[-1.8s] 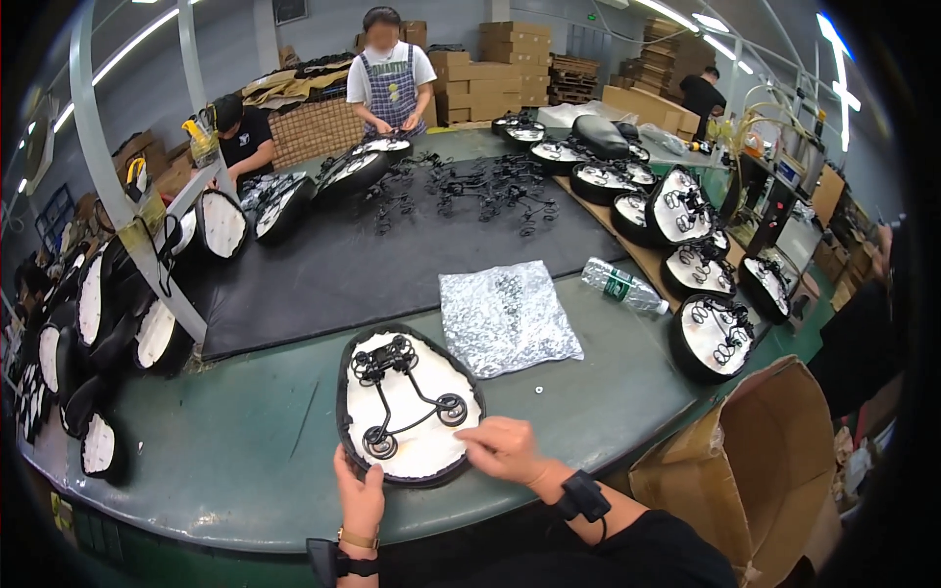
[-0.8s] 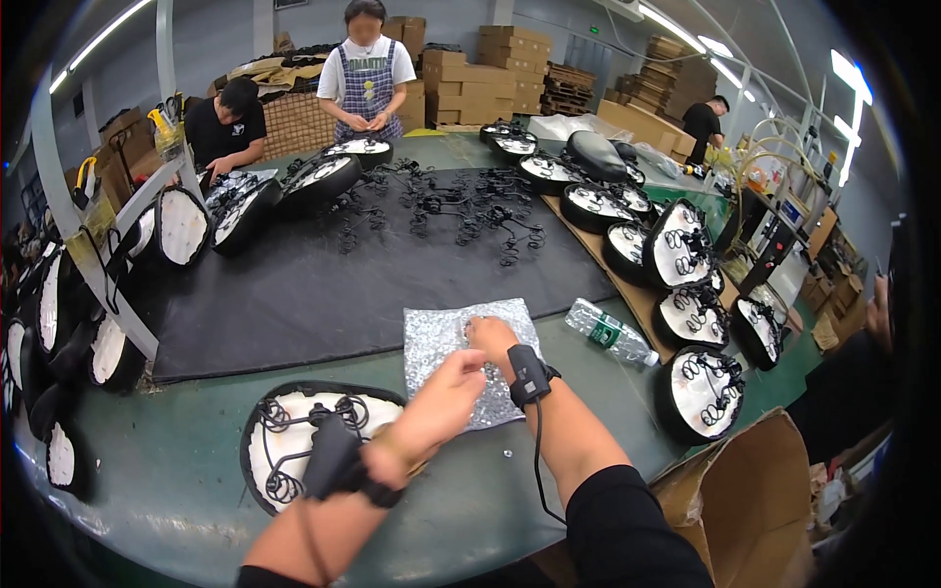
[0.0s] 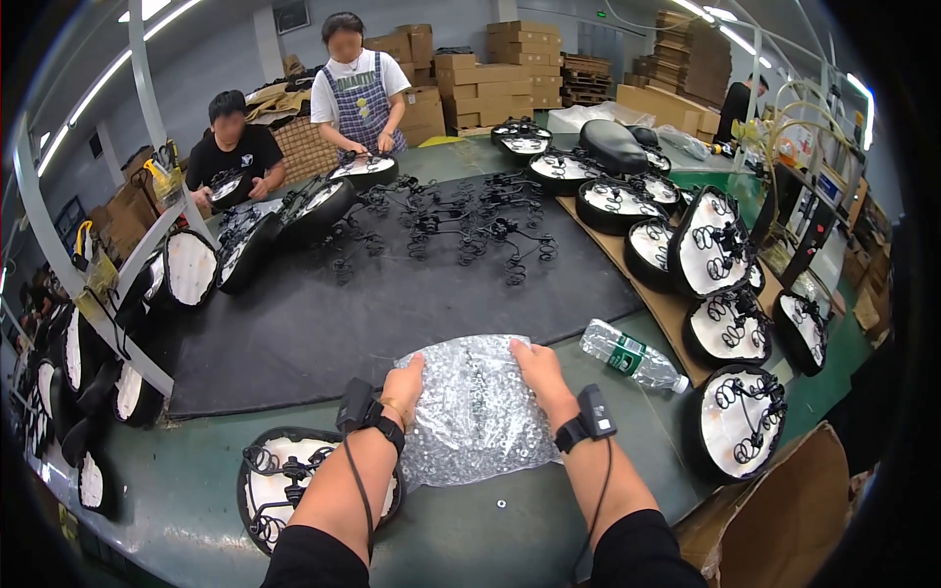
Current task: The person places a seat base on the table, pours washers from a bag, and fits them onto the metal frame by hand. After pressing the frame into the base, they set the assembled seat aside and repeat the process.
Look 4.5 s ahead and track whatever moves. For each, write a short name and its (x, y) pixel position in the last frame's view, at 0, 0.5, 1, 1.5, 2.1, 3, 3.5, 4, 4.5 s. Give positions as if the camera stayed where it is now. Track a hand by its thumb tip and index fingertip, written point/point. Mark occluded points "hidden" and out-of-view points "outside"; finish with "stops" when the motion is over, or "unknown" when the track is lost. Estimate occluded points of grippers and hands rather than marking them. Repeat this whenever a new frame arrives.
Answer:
black seat with white base and spring frame: (301, 478) (301, 478) (301, 478) (301, 478) (301, 478) (301, 478) (301, 478) (330, 492) (309, 521)
clear plastic bag of washers: (473, 409) (473, 361) (470, 377) (475, 369) (469, 372) stops
left hand: (418, 351)/(408, 372) (411, 296)/(424, 317) (421, 331)/(414, 340) (434, 378)/(426, 363) (447, 424)/(437, 417) (479, 432)/(454, 406) (478, 511)/(480, 482) (345, 555)/(330, 555) outside
right hand: (507, 345)/(518, 356) (532, 302)/(522, 312) (520, 333)/(519, 337) (447, 353)/(453, 349) (452, 407)/(460, 405) (499, 433)/(490, 406) (510, 473)/(506, 451) (530, 526)/(529, 519) (507, 506)/(516, 504)

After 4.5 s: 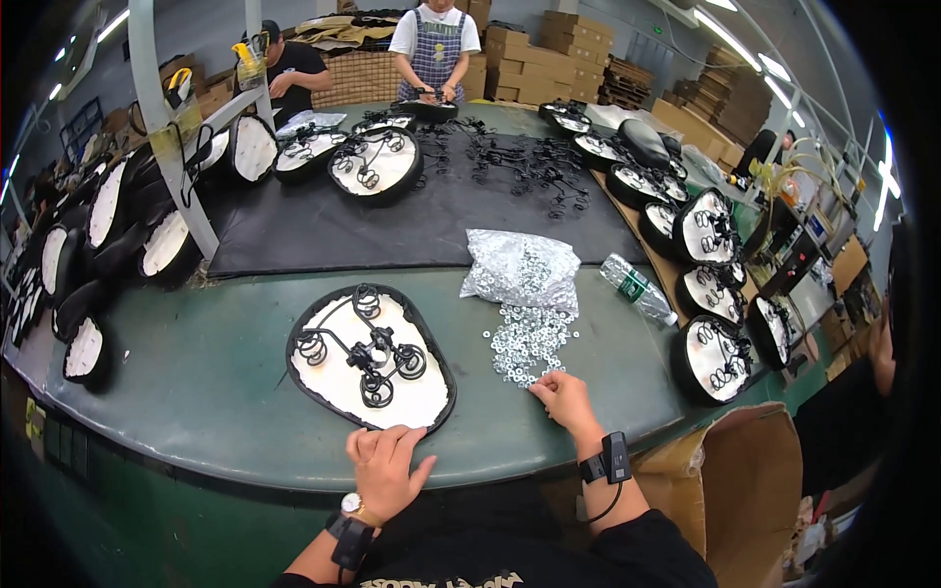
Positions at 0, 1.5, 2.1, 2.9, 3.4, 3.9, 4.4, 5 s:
black seat with white base and spring frame: (370, 363) (379, 353) stops
small silver washer: (534, 385) (407, 439) (388, 434) (396, 398) (390, 399) (385, 404) (384, 401) hidden
left hand: (426, 455)/(422, 441) (400, 452)/(395, 442) (378, 442)/(372, 432) (384, 404)/(383, 395) (378, 412)/(377, 404) (376, 429)/(378, 410) (378, 429)/(373, 396) (367, 430)/(356, 389)
right hand: (531, 388)/(537, 390) (409, 435)/(411, 435) (395, 431)/(394, 441) (403, 417)/(394, 403) (401, 416)/(400, 411) (400, 420)/(397, 414) (399, 417)/(392, 403) (390, 428)/(386, 414)

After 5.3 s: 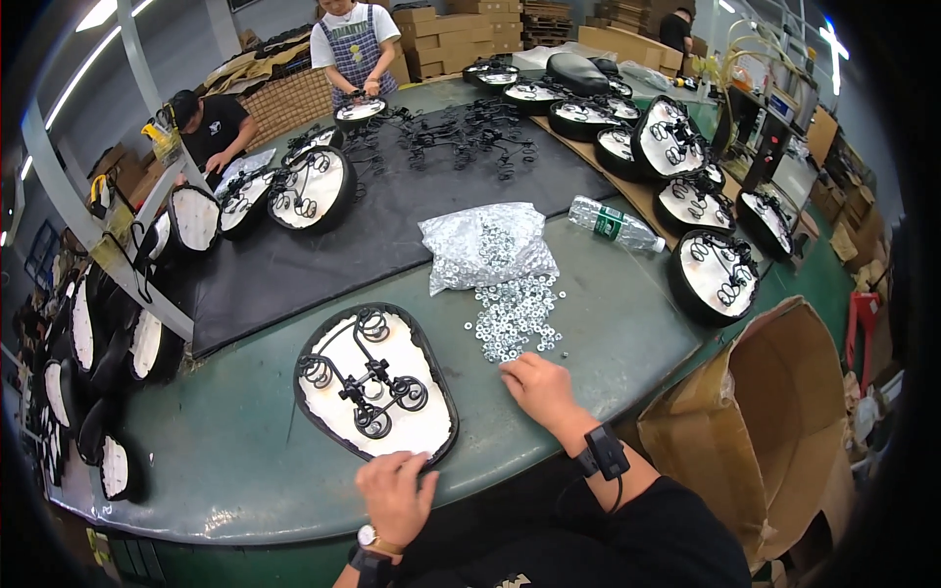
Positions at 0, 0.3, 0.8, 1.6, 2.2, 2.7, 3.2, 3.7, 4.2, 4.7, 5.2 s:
black seat with white base and spring frame: (375, 385) (361, 391) (356, 387) (358, 390) (367, 386) (353, 391) (355, 393) (356, 392) (361, 393) (355, 389) (362, 394)
small silver washer: hidden (501, 380) (413, 404) (404, 416) (415, 408) (389, 427) hidden hidden hidden hidden hidden
left hand: (430, 475)/(422, 455) (397, 482)/(399, 467) (424, 457)/(398, 431) (402, 479)/(373, 440) (407, 462)/(390, 432) (406, 465)/(382, 432) (412, 459)/(376, 436) (411, 461)/(376, 441) (417, 455)/(381, 431) (408, 461)/(365, 438) (328, 460)/(317, 438)
right hand: (503, 377)/(504, 370) (502, 382)/(503, 377) (418, 403)/(415, 395) (400, 420)/(407, 412) (411, 406)/(420, 399) (411, 431)/(395, 415) (412, 451)/(399, 427) (410, 456)/(391, 426) (424, 451)/(405, 427) (414, 459)/(394, 436) (425, 423)/(430, 420)

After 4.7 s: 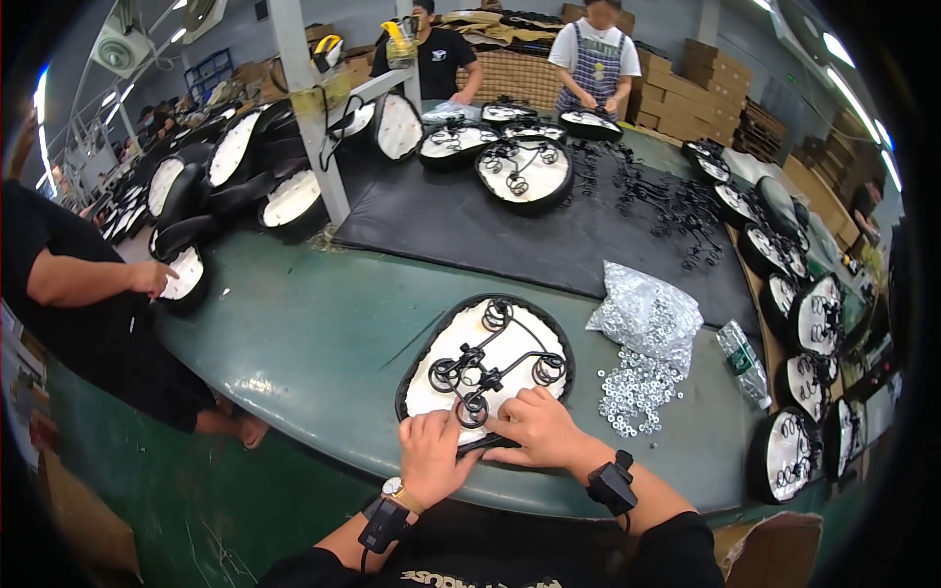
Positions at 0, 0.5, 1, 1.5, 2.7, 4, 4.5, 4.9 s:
black seat with white base and spring frame: (487, 367) (463, 366) (563, 365) (829, 469) (815, 467) hidden (830, 451) (830, 451)
black seat with white base and spring frame: (525, 173) (525, 173) (525, 173) (525, 173) (525, 173) (530, 175) (526, 317) (508, 395)
left hand: (478, 451)/(460, 411) (410, 407)/(411, 382) (502, 467)/(504, 413) (563, 475)/(575, 459) (569, 496)/(573, 467) (507, 415)/(509, 409) (484, 372)/(481, 352) (436, 392)/(438, 362)
right hand: (490, 454)/(488, 426) (516, 431)/(512, 428) (589, 459)/(601, 427) (838, 481)/(840, 487) (809, 491)/(808, 491) (550, 200)/(554, 209) (559, 384)/(552, 377) (616, 465)/(619, 460)

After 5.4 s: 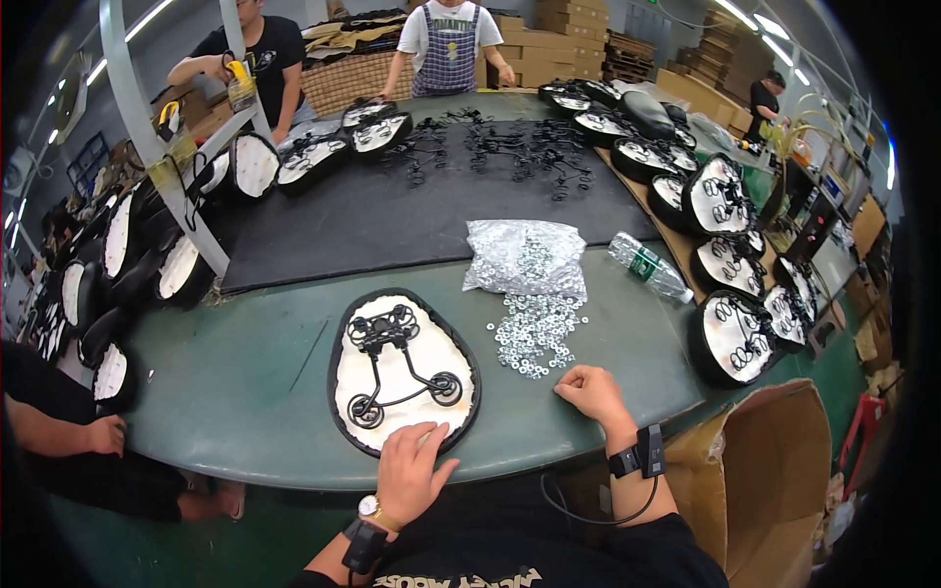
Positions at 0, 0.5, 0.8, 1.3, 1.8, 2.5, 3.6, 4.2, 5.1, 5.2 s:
black seat with white base and spring frame: (403, 372) (405, 365) (392, 366) (378, 369) (377, 368) (373, 349) (379, 350) (388, 362) (411, 354) (411, 354)
small silver washer: (556, 388) (503, 397) (461, 388) (435, 396) (430, 397) (380, 395) hidden hidden hidden hidden
small silver washer: hidden hidden hidden hidden hidden hidden hidden (503, 334) (425, 453) (417, 439)
left hand: (451, 461)/(444, 426) (463, 443)/(440, 391) (438, 449)/(425, 398) (415, 456)/(413, 407) (435, 440)/(418, 401) (398, 429)/(385, 393) (400, 434)/(379, 400) (413, 454)/(401, 443) (418, 461)/(416, 454) (405, 450)/(401, 442)
right hand: (559, 388)/(562, 387) (508, 398)/(514, 388) (468, 389)/(466, 379) (441, 400)/(430, 391) (436, 399)/(429, 393) (401, 406)/(399, 391) (402, 425)/(399, 399) (503, 339)/(503, 330) (427, 449)/(430, 444) (427, 442)/(427, 433)

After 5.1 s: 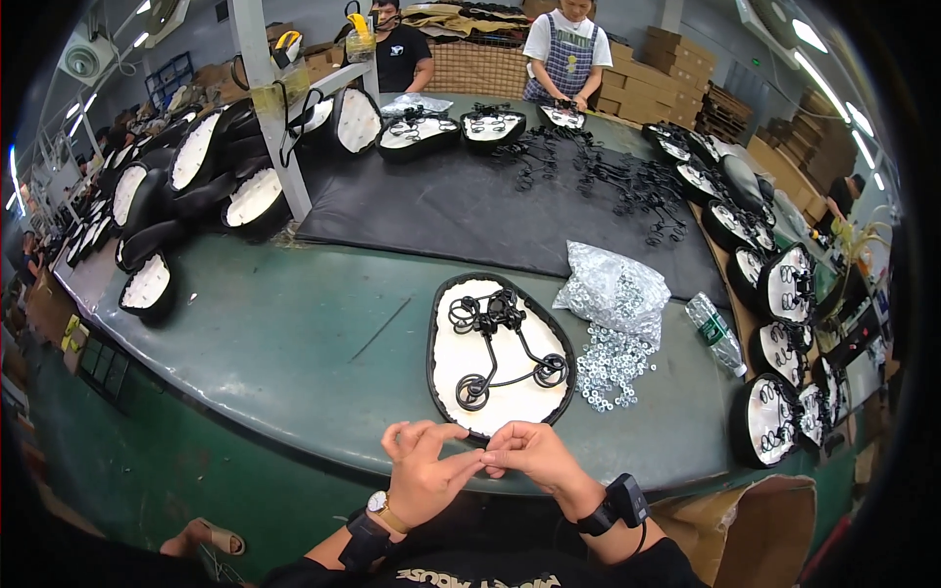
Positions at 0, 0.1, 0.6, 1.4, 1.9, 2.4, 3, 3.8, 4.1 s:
small silver washer: (484, 457) (479, 442) (475, 400) (471, 394) (470, 394) hidden hidden hidden hidden
left hand: (474, 464)/(478, 457) (464, 450)/(464, 441) (455, 408)/(454, 400) (469, 401)/(462, 388) (467, 405)/(460, 390) (473, 439)/(466, 397) (473, 444)/(459, 391) (483, 445)/(466, 386) (458, 441)/(456, 391)
right hand: (486, 453)/(488, 449) (488, 446)/(489, 438) (487, 406)/(489, 397) (484, 407)/(485, 404) (486, 413)/(487, 408) (485, 417)/(487, 408) (462, 419)/(463, 406) (483, 415)/(477, 403) (475, 413)/(474, 404)

